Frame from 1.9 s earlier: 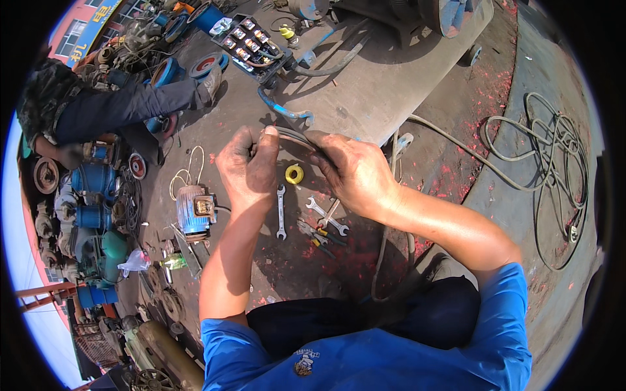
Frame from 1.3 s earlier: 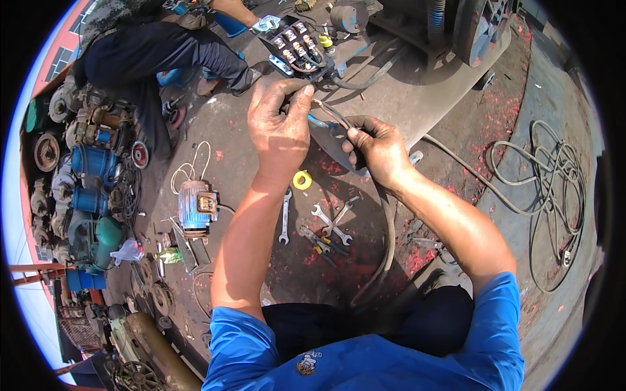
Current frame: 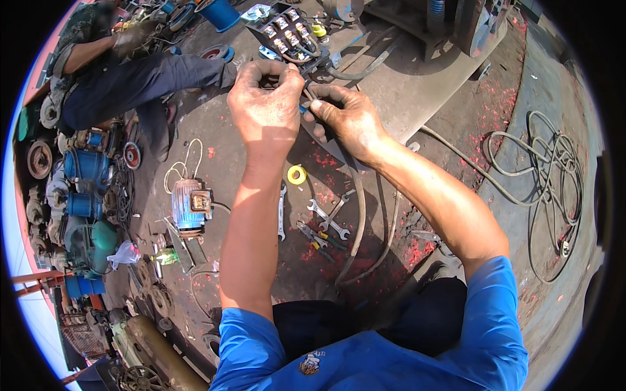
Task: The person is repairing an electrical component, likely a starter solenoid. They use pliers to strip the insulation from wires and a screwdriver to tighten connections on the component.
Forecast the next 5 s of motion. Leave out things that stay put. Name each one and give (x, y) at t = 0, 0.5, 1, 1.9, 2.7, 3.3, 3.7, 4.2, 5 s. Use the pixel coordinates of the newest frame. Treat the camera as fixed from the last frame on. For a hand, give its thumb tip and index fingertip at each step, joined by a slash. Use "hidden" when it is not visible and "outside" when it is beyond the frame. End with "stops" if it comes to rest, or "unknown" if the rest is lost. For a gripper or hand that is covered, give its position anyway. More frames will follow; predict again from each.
grey power cable with stripped wire ends: (325, 117) (322, 115) (324, 115) (321, 112) (318, 115) (321, 115) (317, 112) (306, 100) (304, 97)
left hand: (292, 69)/(286, 72) (290, 69)/(280, 71) (285, 68)/(282, 67) (280, 69)/(277, 67) (288, 61)/(276, 64) (273, 51)/(263, 59) (249, 49)/(242, 56) (292, 51)/(257, 52) (272, 72)/(260, 56)
right hand: (313, 104)/(305, 95) (309, 107)/(298, 99) (316, 108)/(308, 102) (312, 100)/(303, 95) (305, 105)/(299, 97) (306, 95)/(306, 97) (302, 93)/(306, 88) (307, 113)/(308, 100) (301, 84)/(293, 60)

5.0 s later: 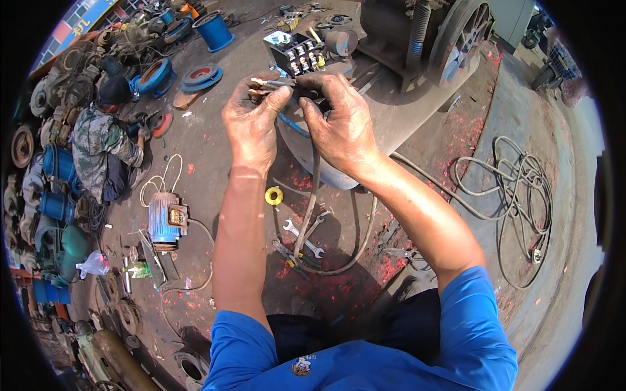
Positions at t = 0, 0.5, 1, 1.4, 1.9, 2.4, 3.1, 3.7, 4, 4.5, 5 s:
grey power cable with stripped wire ends: (308, 112) (307, 110) (309, 112) (318, 115) (318, 123) (317, 127) (313, 125) (312, 124) (315, 121) (316, 123) (304, 116)
left hand: (287, 89)/(277, 75) (279, 77)/(271, 74) (267, 81)/(256, 76) (313, 104)/(316, 82) (318, 95)/(316, 89) (319, 107)/(317, 101) (315, 104)/(315, 98) (311, 97)/(311, 93) (309, 95)/(310, 89) (309, 97)/(305, 86) (288, 90)/(269, 75)
right hand: (307, 102)/(305, 82) (314, 68)/(318, 64) (314, 64)/(317, 60) (322, 93)/(327, 86) (343, 82)/(345, 67) (333, 92)/(329, 111) (339, 92)/(327, 114) (336, 86)/(324, 104) (327, 104)/(336, 91) (347, 72)/(338, 75) (328, 60)/(329, 55)

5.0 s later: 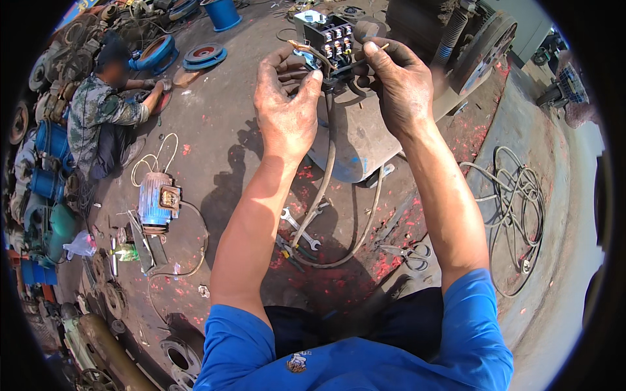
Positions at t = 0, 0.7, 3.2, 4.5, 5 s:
grey power cable with stripped wire ends: (330, 103) (336, 101) (317, 141) (334, 129) (319, 121)
left hand: (317, 73)/(297, 54) (313, 61)/(313, 57) (339, 100)/(347, 92) (431, 189)/(415, 152) (242, 106)/(230, 95)
right hand: (364, 48)/(363, 44) (359, 39)/(364, 35) (358, 101)/(358, 118) (393, 116)/(360, 111) (260, 211)/(246, 192)

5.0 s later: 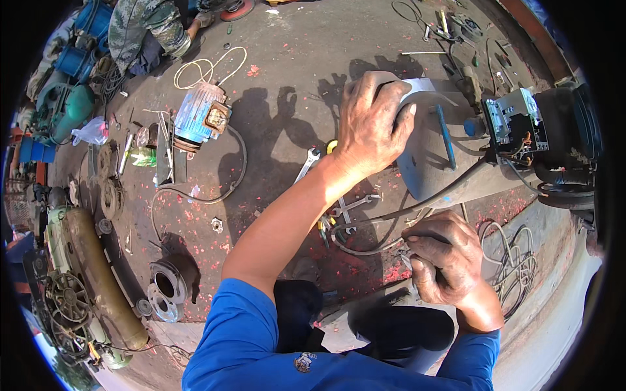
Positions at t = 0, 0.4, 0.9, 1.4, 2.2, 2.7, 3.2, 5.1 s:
long screwdriver with dark handle: hidden (463, 79) (463, 79) (463, 79) (463, 79) (463, 79) (463, 79) (464, 99)
left hand: (412, 109)/(406, 87) (264, 289)/(258, 288) (240, 289)/(240, 287) (316, 254)/(313, 245) (150, 95)/(150, 103) outside outside (446, 3)/(440, 6)
right hand: (407, 256)/(414, 242) (380, 341)/(384, 329) (407, 326)/(409, 311) (340, 196)/(347, 192) (391, 14)/(391, 29) (487, 38)/(486, 51) (476, 44)/(473, 55) (461, 111)/(461, 116)

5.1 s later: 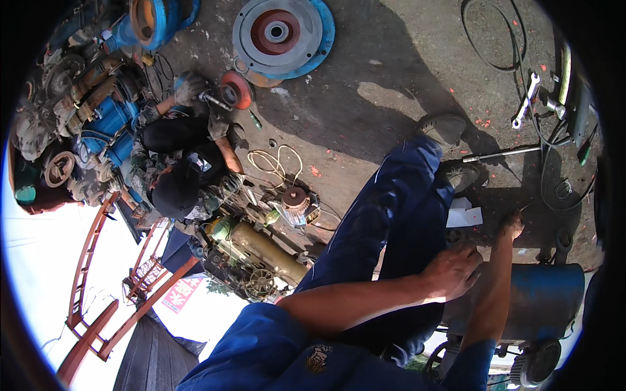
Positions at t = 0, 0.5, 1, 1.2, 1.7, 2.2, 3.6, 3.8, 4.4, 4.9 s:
long screwdriver with dark handle: (515, 215) (462, 275) (375, 318) (371, 310) (345, 339) (324, 330) (386, 333) (388, 340) (373, 350) (368, 351)
left hand: (473, 276)/(477, 258) (432, 297)/(428, 283) (401, 306)/(396, 310) (393, 292)/(392, 297) (360, 320)/(365, 315) (333, 331)/(330, 333) (322, 330)/(323, 323) (318, 324)/(321, 318) (308, 308)/(311, 306) (304, 304)/(306, 300)
right hand: (512, 213)/(511, 213) (451, 294)/(451, 286) (354, 334)/(357, 327) (349, 326)/(349, 325) (335, 338)/(335, 337) (322, 337)/(328, 330) (381, 338)/(383, 336) (382, 344)/(384, 342) (369, 356)/(371, 354) (362, 352)/(366, 351)

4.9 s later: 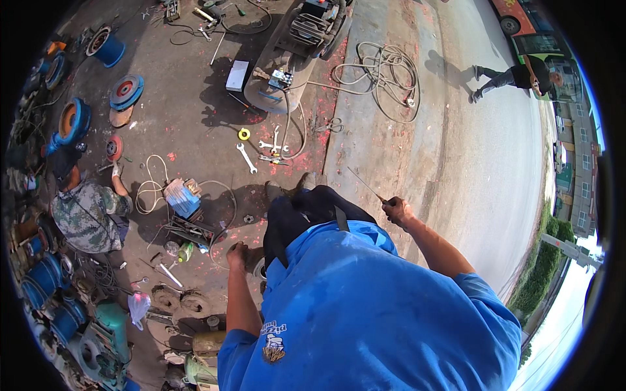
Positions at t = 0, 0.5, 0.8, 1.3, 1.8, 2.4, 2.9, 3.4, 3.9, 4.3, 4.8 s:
long screwdriver with dark handle: (375, 192) (376, 184) (377, 182) (396, 183) (304, 143) (287, 117) (298, 109) (287, 91) stops
left hand: (240, 242)/(243, 243) (259, 228)/(260, 230) (309, 223)/(303, 227) (343, 233)/(338, 235) (316, 136)/(316, 136) (289, 107)/(289, 105) (298, 102)/(294, 98) (293, 90)/(291, 89) (300, 91)/(299, 90) stops
right hand: (382, 209)/(385, 206) (385, 203)/(389, 194) (396, 188)/(397, 179) (414, 184)/(411, 176) (326, 150)/(325, 143) (295, 90)/(297, 81) (294, 86)/(294, 82) (298, 87)/(297, 84) (306, 88)/(310, 86) (311, 86)/(310, 82) (304, 80)/(306, 86)

